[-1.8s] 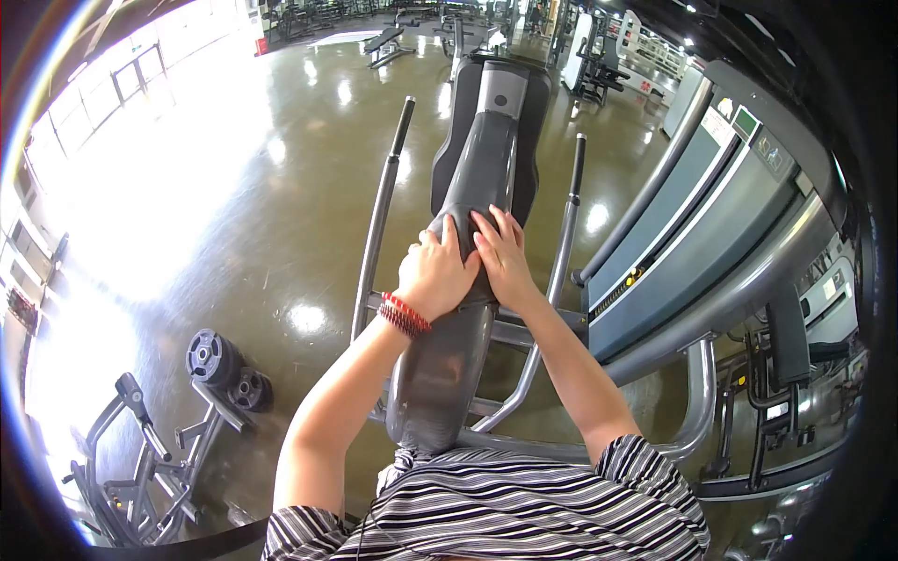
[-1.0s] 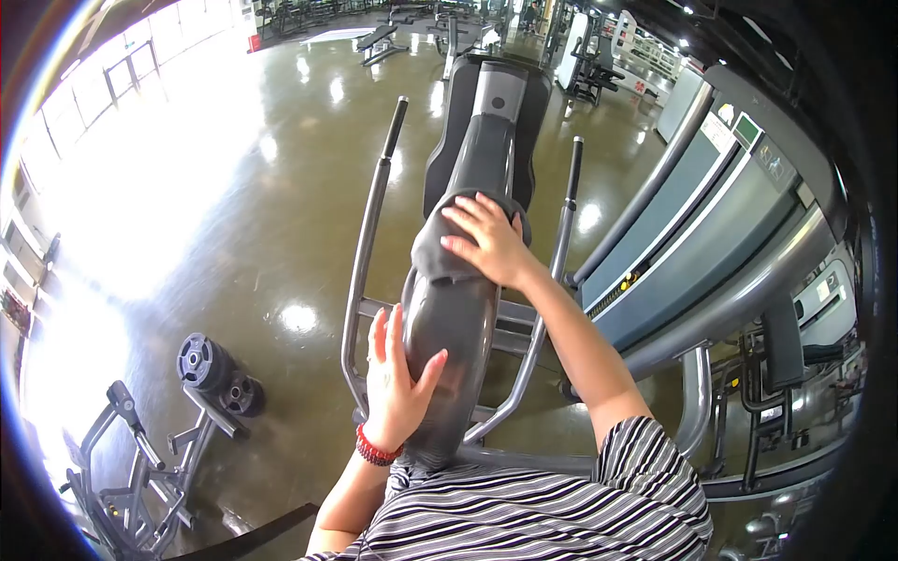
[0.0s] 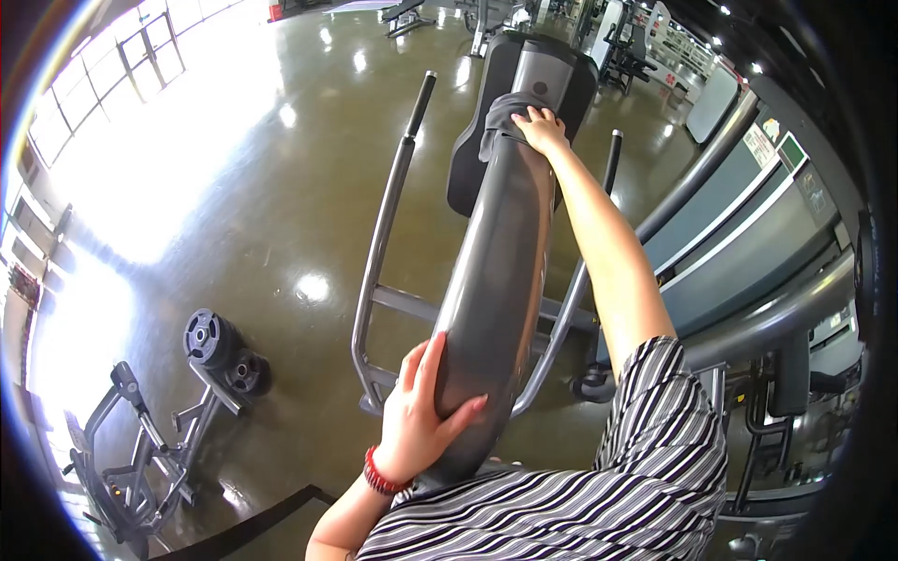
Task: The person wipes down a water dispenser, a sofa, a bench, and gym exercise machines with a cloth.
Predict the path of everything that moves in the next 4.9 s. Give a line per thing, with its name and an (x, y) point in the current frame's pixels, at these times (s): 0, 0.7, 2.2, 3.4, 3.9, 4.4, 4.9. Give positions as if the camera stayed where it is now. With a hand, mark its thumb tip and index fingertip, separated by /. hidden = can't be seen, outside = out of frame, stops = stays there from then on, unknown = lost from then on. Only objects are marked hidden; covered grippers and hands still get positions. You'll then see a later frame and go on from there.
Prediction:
dark gray cloth: (509, 121) (472, 321) (430, 463) (527, 476) (629, 487) (684, 480) (695, 468)
left hand: (481, 404)/(437, 335) (420, 393)/(386, 354) (431, 478)/(393, 456) (501, 509)/(522, 481) (584, 513)/(620, 478) (642, 505)/(655, 477) (660, 490)/(657, 471)
right hand: (510, 120)/(525, 108) (460, 344)/(475, 294) (433, 491)/(462, 473) (493, 493)/(501, 471) (603, 506)/(627, 483) (666, 499)/(690, 472) (683, 486)/(707, 452)

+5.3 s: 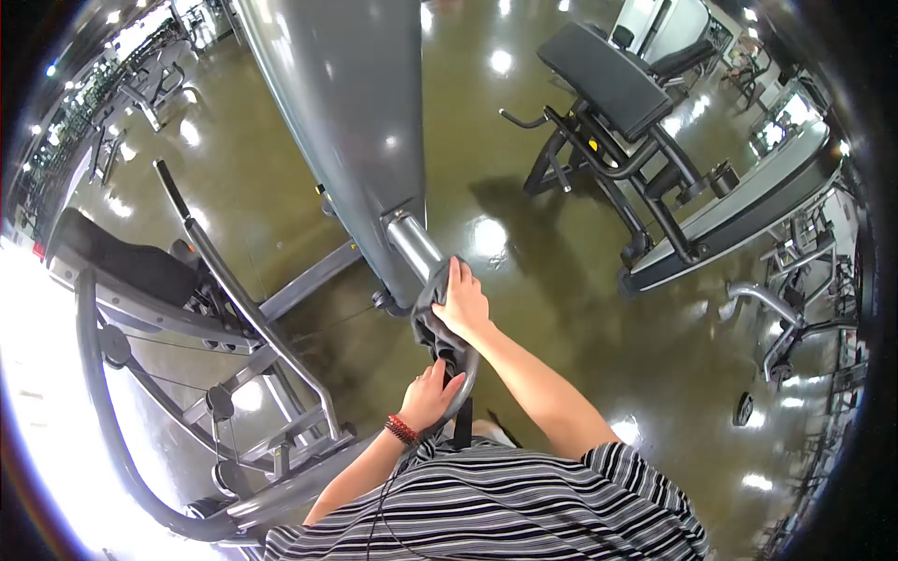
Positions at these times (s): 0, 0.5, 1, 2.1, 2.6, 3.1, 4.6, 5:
dark gray cloth: (436, 317) (413, 258) (553, 226) (728, 166) (733, 179) (734, 183) (688, 144) (689, 146)
left hand: (460, 379)/(441, 360) (461, 323)/(438, 306) (543, 232)/(528, 222) (633, 123)/(632, 127) (679, 133)/(680, 128) (680, 140)/(674, 138) (669, 139)/(676, 134) (679, 141)/(681, 139)
right hand: (436, 306)/(457, 259) (414, 242)/(428, 220) (574, 206)/(557, 210) (716, 169)/(729, 163) (735, 168)/(728, 180) (735, 178)/(731, 182) (683, 141)/(687, 145) (688, 147)/(686, 151)

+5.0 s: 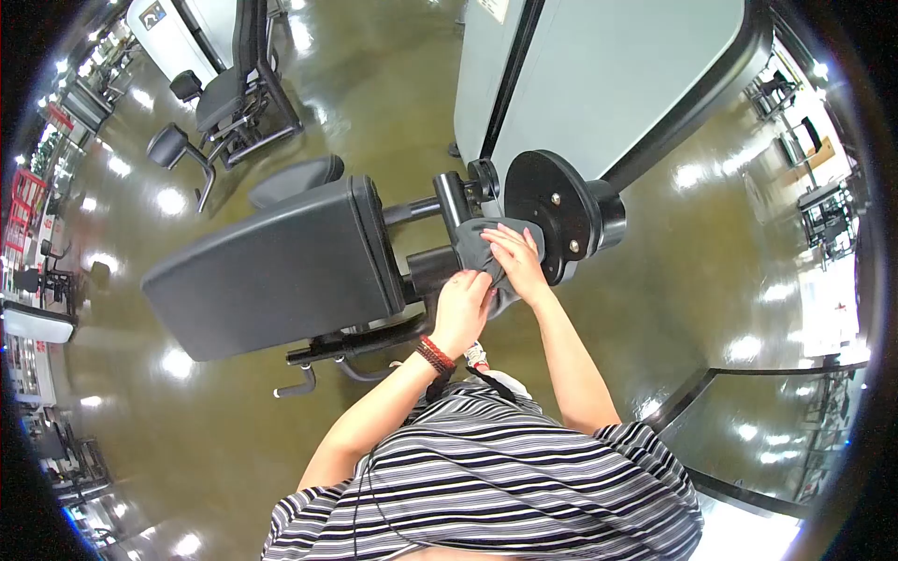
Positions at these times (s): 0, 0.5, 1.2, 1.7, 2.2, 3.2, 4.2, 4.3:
dark gray cloth: (494, 250) (452, 282) (493, 254) (450, 278) (453, 259) (337, 246) (337, 241) (331, 242)
left hand: (492, 292)/(487, 284) (428, 299)/(427, 299) (439, 323)/(444, 323) (423, 321)/(429, 323) (441, 315)/(409, 274) (307, 275)/(282, 255) (290, 342)/(280, 327) (285, 365)/(278, 354)
right hand: (491, 247)/(484, 237) (403, 271)/(410, 248) (467, 262)/(474, 236) (419, 257)/(424, 251) (485, 218)/(468, 227) (319, 214)/(334, 179) (324, 258)/(330, 217) (315, 254)/(322, 213)

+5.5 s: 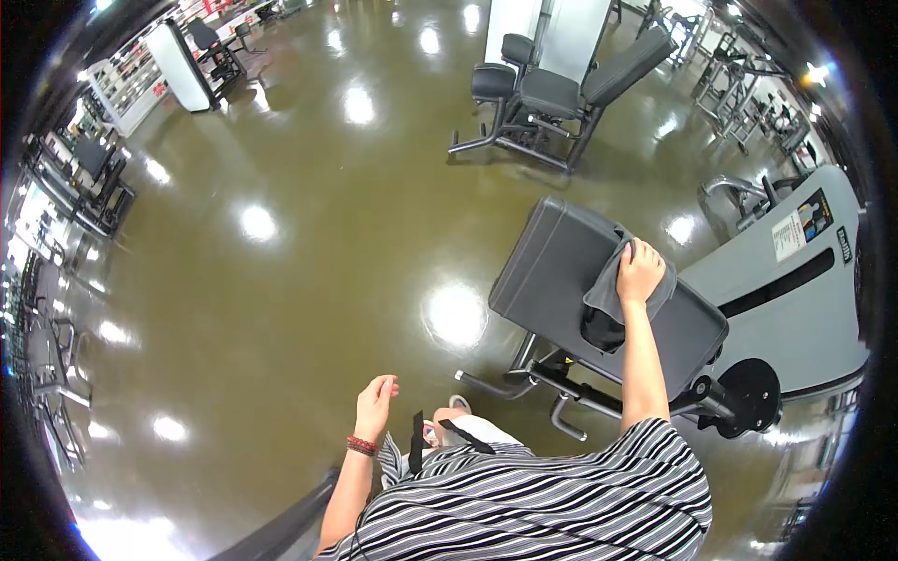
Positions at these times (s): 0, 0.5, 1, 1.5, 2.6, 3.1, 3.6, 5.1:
dark gray cloth: (620, 288) (614, 272) (619, 259) (596, 220) (631, 283) (568, 261) (516, 285) (558, 244)
left hand: (388, 380)/(394, 379) (356, 297)/(362, 302) (429, 196)/(433, 205) (527, 146)/(532, 152) (657, 284)/(658, 292) (599, 237)/(581, 268) (597, 232)/(573, 258) (596, 235)/(581, 257)
right hand: (627, 245)/(637, 239) (633, 244)/(642, 243) (633, 240)/(640, 242) (578, 209)/(607, 214) (638, 250)/(647, 287) (572, 247)/(556, 271) (517, 318)/(504, 324) (566, 233)/(546, 249)

